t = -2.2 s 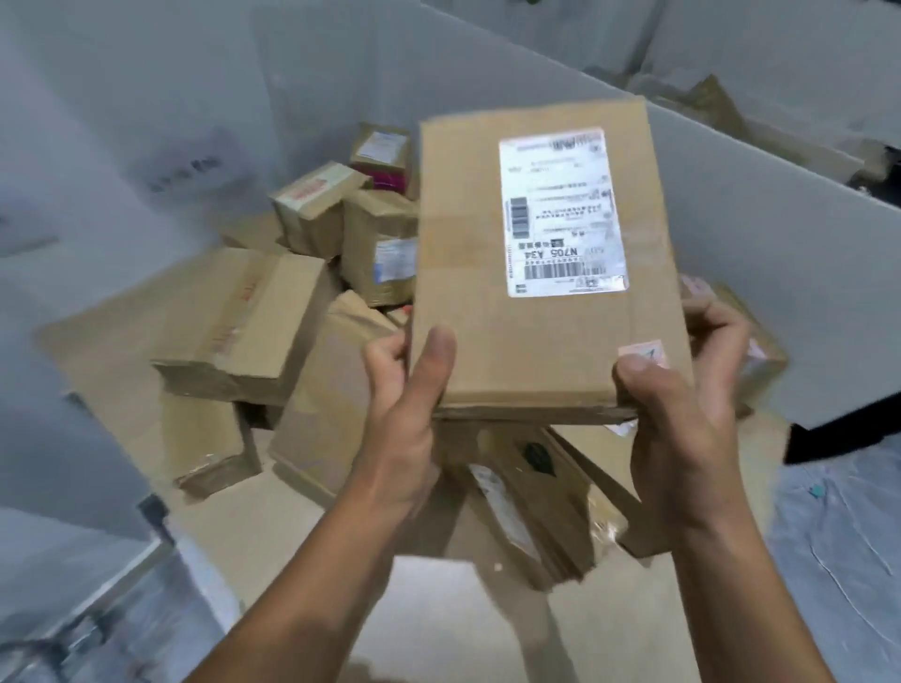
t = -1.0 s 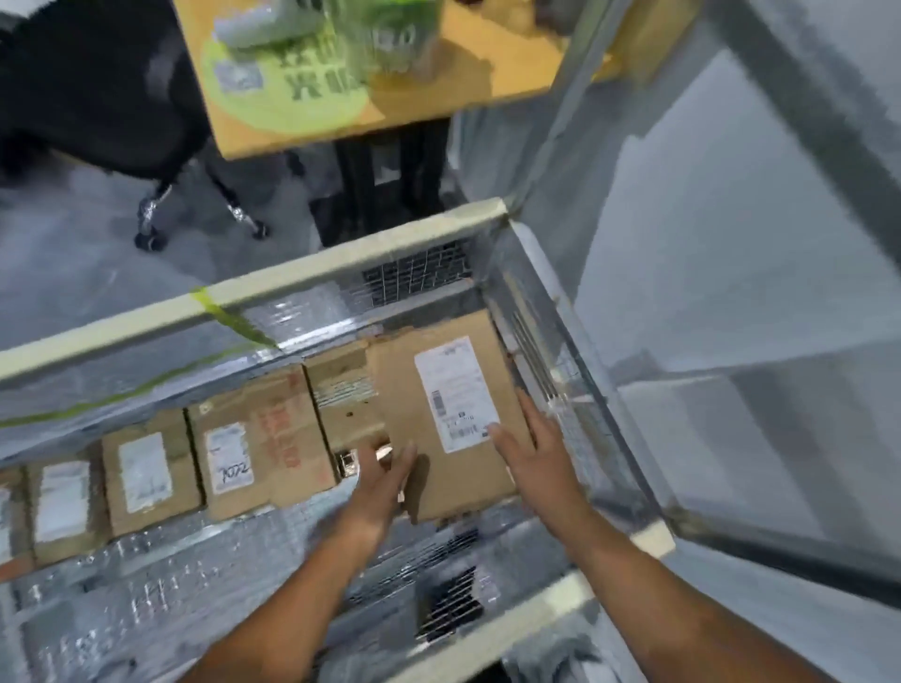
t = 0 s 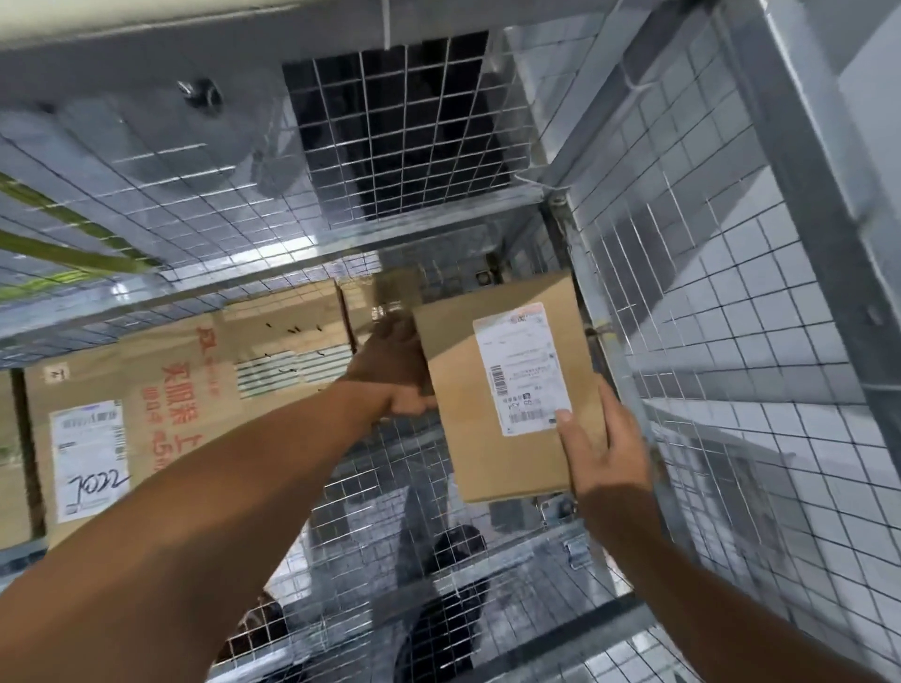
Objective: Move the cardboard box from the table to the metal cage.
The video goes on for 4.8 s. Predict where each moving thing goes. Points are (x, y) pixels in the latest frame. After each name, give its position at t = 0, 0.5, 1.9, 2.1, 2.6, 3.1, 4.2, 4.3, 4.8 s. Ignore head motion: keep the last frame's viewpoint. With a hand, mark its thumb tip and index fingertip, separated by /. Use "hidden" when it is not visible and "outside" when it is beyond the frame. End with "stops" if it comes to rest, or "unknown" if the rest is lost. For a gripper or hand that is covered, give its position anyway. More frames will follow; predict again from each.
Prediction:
wide cardboard box with white label and small pink sticker: (510, 387) (486, 322) (482, 293) stops
left hand: (440, 392)/(443, 342) (475, 404)/(434, 357) unknown
right hand: (559, 412)/(592, 370) (514, 340)/(571, 317) unknown

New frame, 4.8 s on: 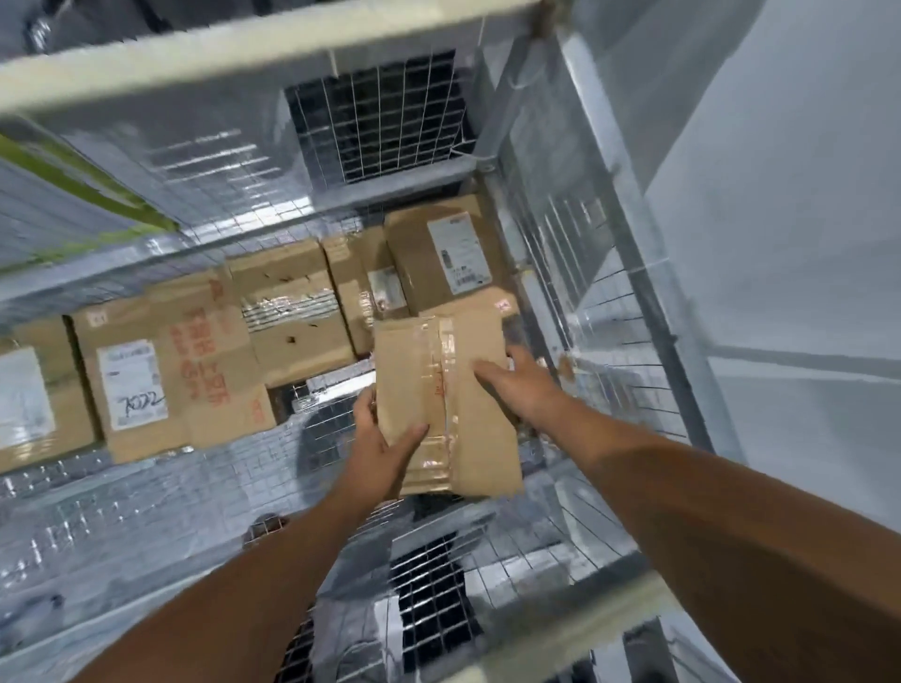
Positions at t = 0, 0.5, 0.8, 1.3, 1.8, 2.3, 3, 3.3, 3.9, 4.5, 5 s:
cardboard box with red-printed clear tape: (445, 403) (454, 412) (460, 397) (462, 395) (481, 382) (483, 381) (483, 389) stops
left hand: (432, 420)/(381, 381) (453, 442)/(405, 405) (452, 421)/(415, 384) (456, 409)/(419, 391) (479, 406)/(435, 380) (476, 390)/(428, 359) (424, 518)/(386, 423) unknown
right hand: (474, 359)/(492, 353) (470, 365)/(501, 368) (464, 386)/(489, 342) (470, 405)/(486, 337) (487, 389)/(509, 329) (482, 392)/(507, 339) (563, 463)/(616, 387) unknown

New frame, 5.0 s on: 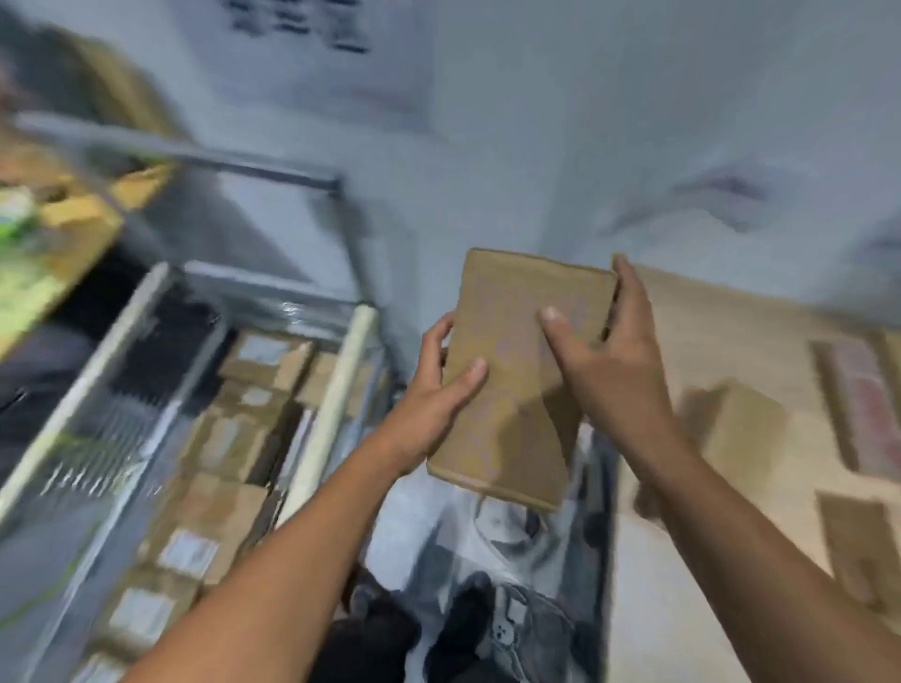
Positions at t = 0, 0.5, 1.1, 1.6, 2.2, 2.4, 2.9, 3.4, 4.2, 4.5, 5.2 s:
plain cardboard box with faint purple markings: (521, 377) (171, 425) (303, 445) (312, 438) (289, 432) stops
narrow cardboard box with 7786 label: (725, 444) (725, 444) (725, 444) (725, 444) (725, 444) (725, 444) (725, 444) (719, 456) (338, 358) (130, 423) (281, 479)
left hand: (486, 364)/(457, 315) (127, 434)/(87, 445) (272, 444)/(259, 461) (284, 439)/(280, 455) (261, 440)/(257, 455) (222, 424)/(222, 434) (430, 408)/(431, 386) (754, 502)/(698, 438) (338, 389)/(306, 357) (137, 435)/(127, 434) (288, 479)/(259, 487)
right hand: (547, 310)/(615, 260) (115, 402)/(118, 356) (269, 433)/(260, 408) (288, 429)/(278, 402) (278, 397)/(274, 378) (241, 371)/(248, 349) (537, 396)/(579, 374) (847, 593)/(869, 583) (347, 388)/(366, 343) (144, 427)/(149, 395) (253, 452)/(259, 445)

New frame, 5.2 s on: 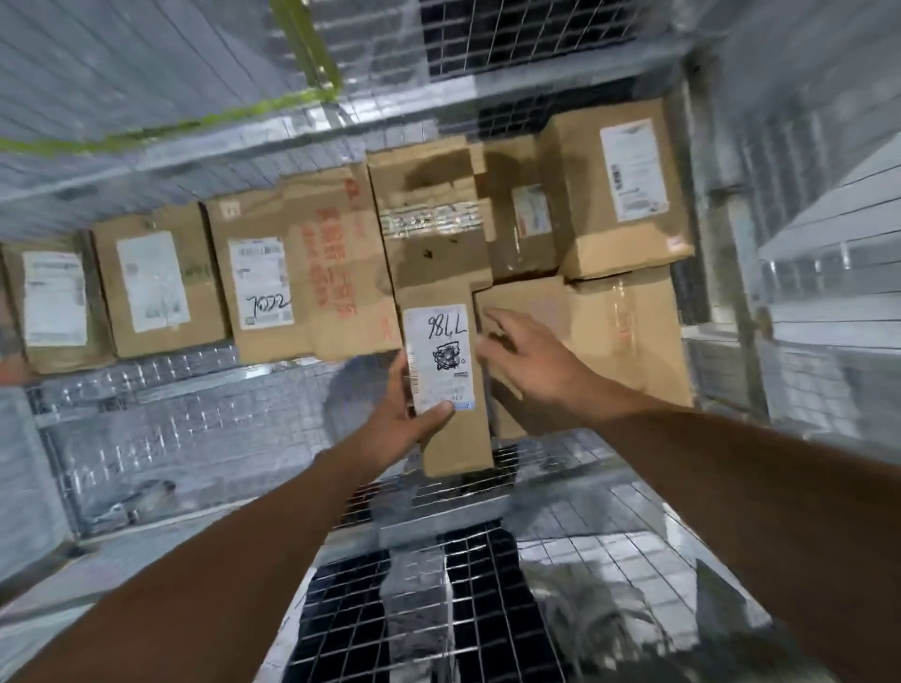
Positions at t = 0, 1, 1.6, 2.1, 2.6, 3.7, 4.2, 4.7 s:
cardboard box with green leaf logos: hidden hidden hidden hidden hidden hidden outside (265, 452)
left hand: (452, 410)/(414, 347) (462, 395)/(434, 364) outside/(659, 532) unknown
right hand: (472, 333)/(483, 309) (468, 354)/(489, 300) unknown

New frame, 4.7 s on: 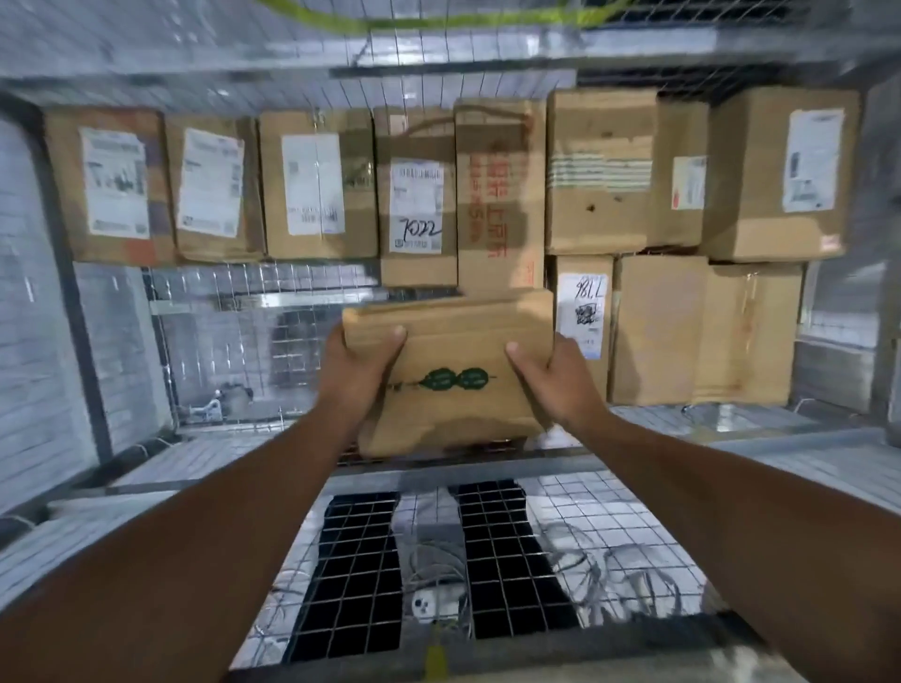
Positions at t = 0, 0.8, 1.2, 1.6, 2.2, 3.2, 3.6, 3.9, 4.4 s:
cardboard box with green leaf logos: (450, 373) (469, 356) (444, 373) stops
left hand: (407, 329)/(374, 320) (426, 298)/(393, 307) (444, 336)/(395, 307) unknown
right hand: (507, 343)/(515, 341) (516, 333)/(555, 290) (543, 331)/(580, 279) unknown

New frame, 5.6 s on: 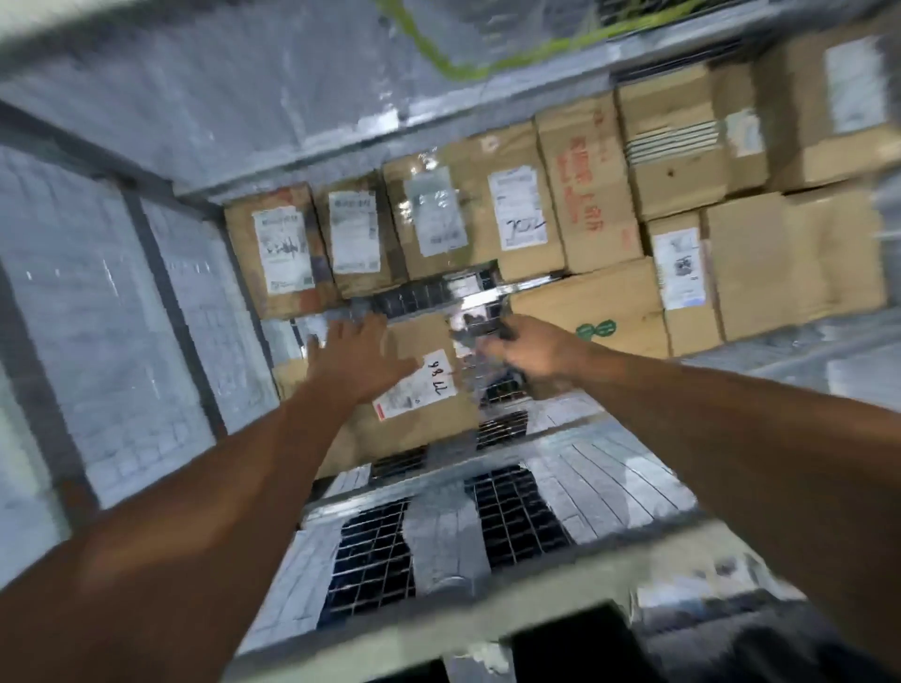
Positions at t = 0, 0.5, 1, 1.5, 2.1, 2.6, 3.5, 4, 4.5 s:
flat cardboard box with split 7786 label: (383, 394) (392, 414) stops
long cardboard box with Douyin logo: outside outside outside outside outside outside hidden hidden (508, 321)

